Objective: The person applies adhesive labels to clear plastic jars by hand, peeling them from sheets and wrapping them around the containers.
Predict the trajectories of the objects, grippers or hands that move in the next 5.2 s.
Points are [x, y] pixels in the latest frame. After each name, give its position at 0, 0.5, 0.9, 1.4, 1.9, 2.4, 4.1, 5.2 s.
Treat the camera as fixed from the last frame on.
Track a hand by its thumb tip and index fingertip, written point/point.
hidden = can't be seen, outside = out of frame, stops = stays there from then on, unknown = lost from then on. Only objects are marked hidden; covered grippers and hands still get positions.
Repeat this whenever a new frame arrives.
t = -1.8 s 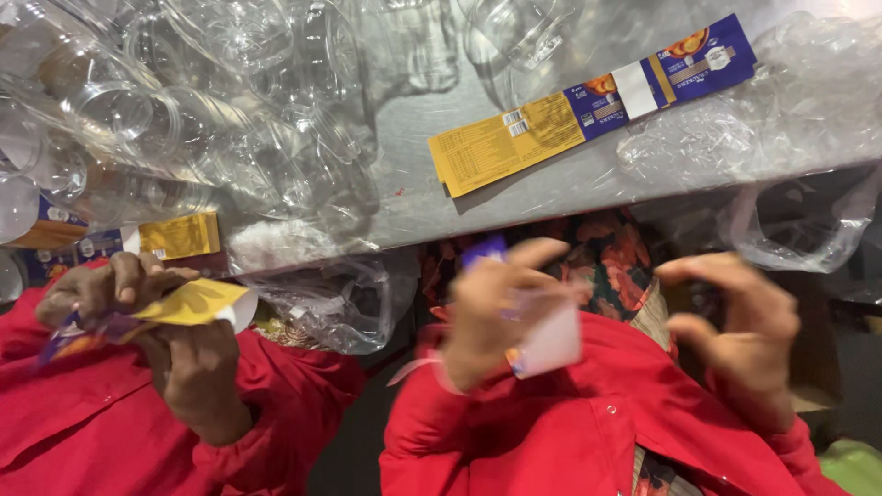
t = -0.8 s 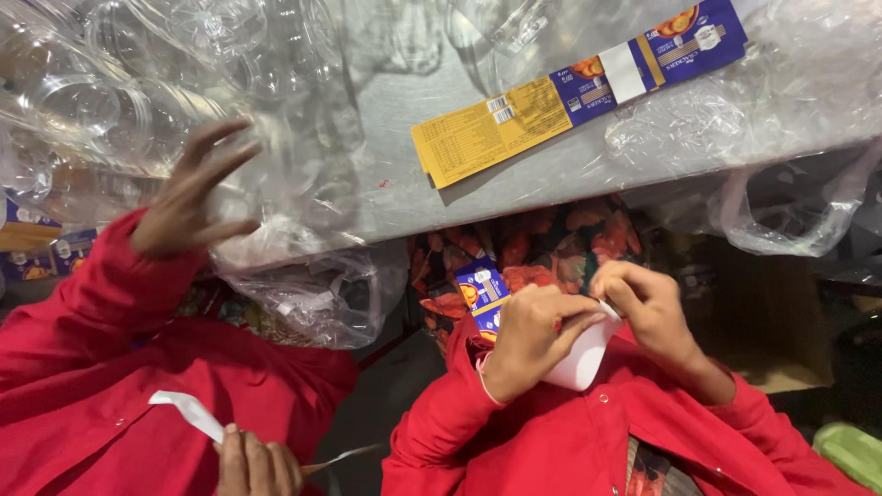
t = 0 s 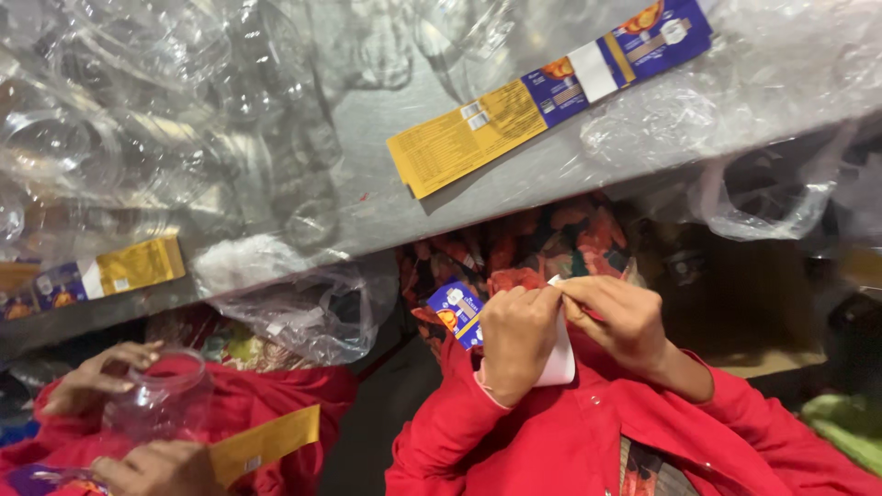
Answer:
purple and yellow label: [510, 331] [558, 293] [512, 270] [519, 251] [524, 248] [546, 250] [558, 270] [666, 209]
white backing paper strip: hidden hidden hidden [556, 281] [695, 282] [604, 309] [764, 197] hidden
left hand: [558, 302]/[559, 298] [494, 322]/[502, 314] [542, 307]/[512, 243] [561, 305]/[558, 292] [553, 303]/[552, 285] [573, 312]/[580, 296] [548, 311]/[563, 301] [138, 85]/[75, 85]
right hand: [575, 300]/[574, 287] [554, 313]/[551, 286] [579, 307]/[581, 266] [570, 303]/[569, 287] [661, 254]/[653, 261] [594, 313]/[593, 302] [778, 192]/[801, 161] [710, 205]/[706, 207]

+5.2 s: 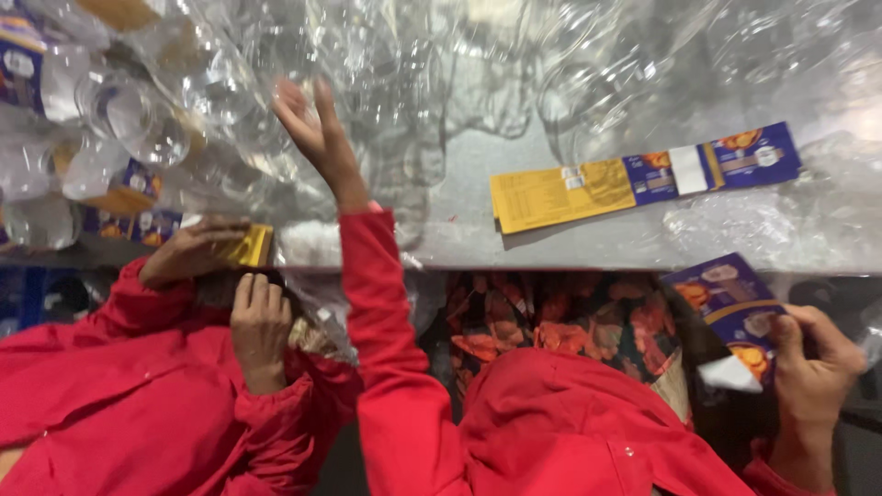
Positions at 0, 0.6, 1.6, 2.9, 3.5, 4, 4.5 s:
purple and yellow label: [730, 310] [757, 319] [641, 447] [646, 277] [692, 352] hidden hidden
clear plastic jar: [306, 76] [441, 211] [621, 408] [635, 278] [655, 336] hidden hidden
purple and yellow label: hidden hidden [632, 179] [632, 179] [632, 179] [636, 183] [556, 241]
left hand: [319, 85]/[274, 73] [487, 247]/[430, 212] [605, 414]/[589, 372] [608, 330]/[578, 296] [616, 346]/[591, 294] [540, 217]/[536, 213] [499, 282]/[487, 272]
right hand: [778, 318]/[772, 320] [805, 326]/[806, 317] [670, 437]/[667, 368] [646, 366]/[669, 346] [671, 387]/[696, 315] [745, 367]/[767, 331] [685, 365]/[711, 325]

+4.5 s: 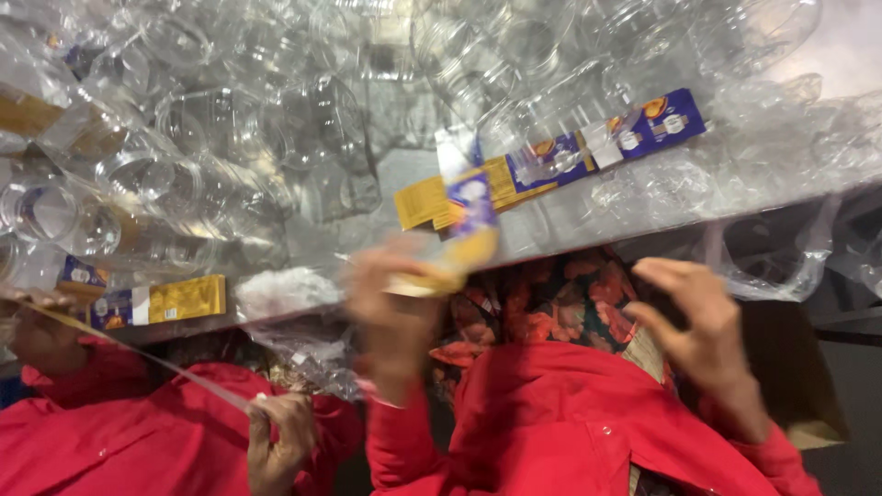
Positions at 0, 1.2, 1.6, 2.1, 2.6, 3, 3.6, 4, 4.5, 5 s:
purple and yellow label: [466, 227] [570, 300] [558, 311] [566, 299] [565, 276] [534, 278] [633, 326] [776, 259] [851, 346] [634, 420]
clear plastic jar: [558, 117] [558, 117] [558, 117] [558, 117] [558, 117] [558, 117] [558, 117] [559, 97] [603, 380] [595, 395]
white backing paper strip: hidden hidden hidden [598, 304] [704, 267] [779, 241] hidden hidden hidden hidden
left hand: [432, 277]/[416, 270] [581, 333]/[588, 319] [494, 322]/[465, 288] [576, 326]/[568, 305] [587, 328]/[586, 318] [531, 325]/[549, 316] [618, 344]/[627, 339] [542, 144]/[533, 132] [575, 381]/[548, 353] [577, 424]/[556, 381]
right hand: [625, 320]/[638, 277] [628, 293]/[619, 306] [572, 313]/[575, 284] [600, 329]/[609, 285] [597, 316]/[600, 315] [753, 252]/[785, 231] [662, 314]/[665, 274] [846, 261]/[837, 260] [729, 381]/[731, 330] [661, 407]/[658, 350]

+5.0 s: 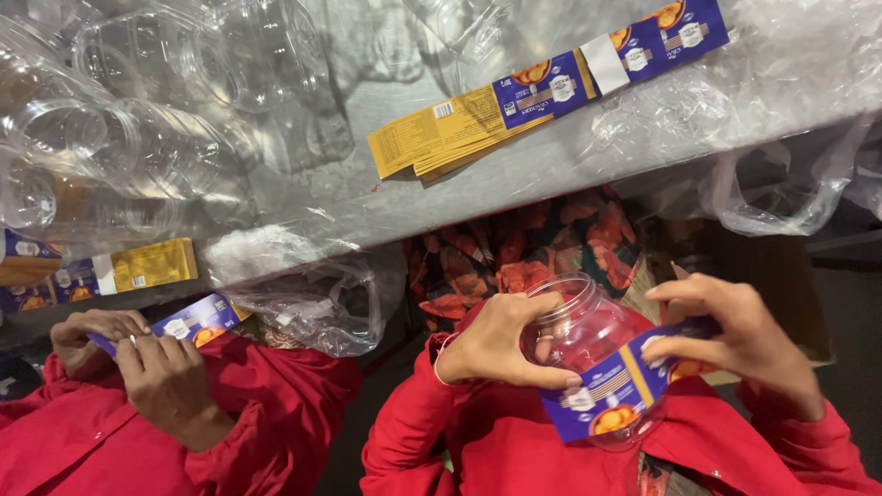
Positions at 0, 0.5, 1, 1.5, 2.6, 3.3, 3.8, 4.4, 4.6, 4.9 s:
purple and yellow label: [634, 375] [590, 362] [591, 199] [598, 254] hidden hidden hidden hidden hidden hidden
clear plastic jar: [595, 361] [589, 358] [577, 208] [558, 262] hidden hidden hidden hidden hidden hidden
purple and yellow label: [510, 105] [510, 105] [510, 105] [510, 105] [502, 101] [329, 144] [508, 312] [469, 317] [464, 312] [474, 298]
left hand: [574, 383]/[551, 340] [519, 362]/[512, 300] [562, 263]/[528, 249] [571, 298]/[535, 281] [401, 168]/[384, 134] [247, 189]/[237, 190] [581, 289]/[574, 273] [555, 299]/[561, 290] [557, 295]/[556, 290] [539, 291]/[548, 280]
right hand: [658, 354]/[656, 296] [638, 357]/[622, 306] [598, 294]/[619, 268] [585, 299]/[621, 214] [685, 246]/[695, 213] [673, 246]/[681, 213] [602, 277]/[626, 244] [570, 291]/[569, 274] [571, 283]/[569, 278] [666, 233]/[643, 243]

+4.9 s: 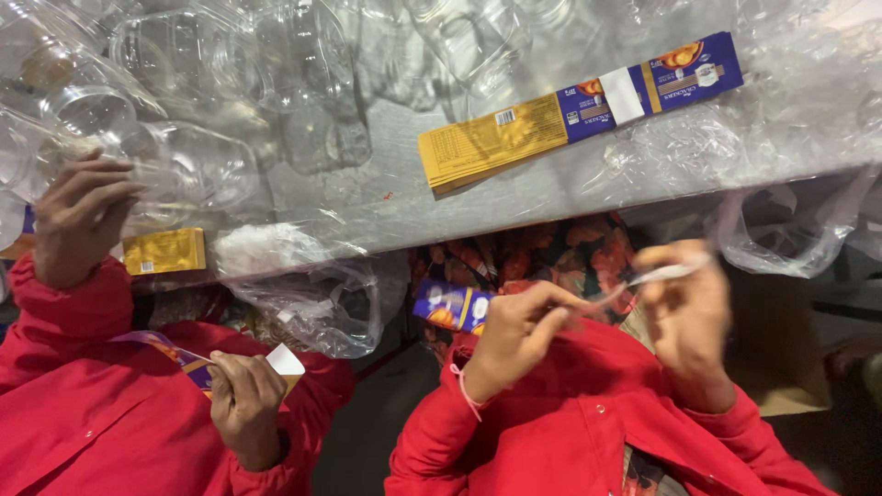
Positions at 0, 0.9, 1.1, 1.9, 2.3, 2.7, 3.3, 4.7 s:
purple and yellow label: [496, 311] [563, 248] [551, 244] [599, 274] [571, 273] [591, 276] [781, 254] [633, 383]
clear plastic jar: hidden hidden hidden hidden hidden hidden [264, 64] [598, 377]
white backing paper strip: [664, 271] [628, 273] [595, 277] [639, 294] [800, 231] hidden hidden hidden
left hand: [565, 307]/[574, 298] [583, 303]/[582, 288] [581, 300]/[583, 287] [589, 315]/[593, 299] [544, 302]/[566, 296] [580, 306]/[602, 299] [262, 91]/[237, 67] [572, 394]/[561, 340]
right hand: [691, 261]/[667, 269] [608, 298]/[620, 272] [605, 300]/[601, 283] [674, 281]/[661, 280] [806, 227]/[830, 197] [716, 252]/[724, 230] [751, 262]/[762, 246] [667, 373]/[674, 313]

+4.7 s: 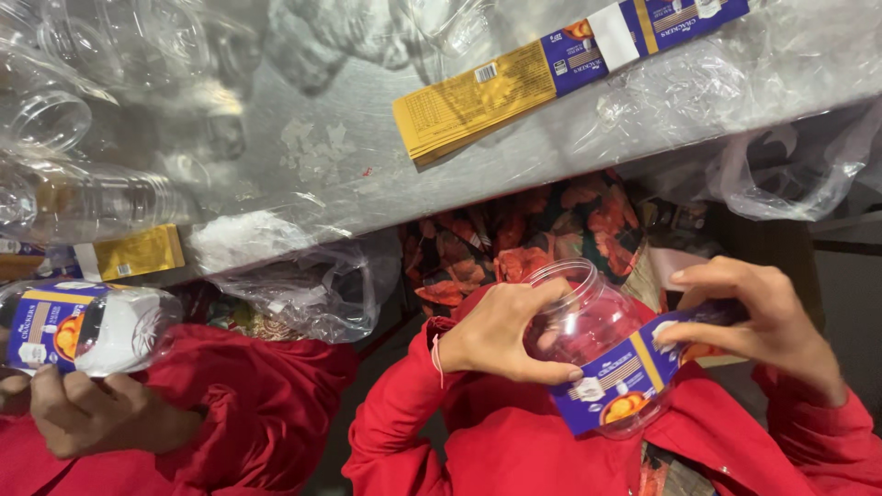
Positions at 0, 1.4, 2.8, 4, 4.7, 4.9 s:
purple and yellow label: [641, 361] [610, 196] hidden hidden hidden hidden
clear plastic jar: [599, 347] [610, 193] [764, 269] hidden hidden hidden
purple and yellow label: [554, 66] [554, 66] [561, 62] [367, 115] [547, 238] [548, 234]
left hand: [576, 375]/[562, 319] [578, 288]/[511, 248] [457, 136]/[448, 118] [364, 206]/[365, 195] [595, 275]/[593, 264] [591, 275]/[589, 271]
right hand: [673, 342]/[680, 280] [607, 228]/[661, 180] [784, 262]/[815, 238] [726, 223]/[743, 203] [632, 265]/[648, 255] [605, 270]/[608, 258]

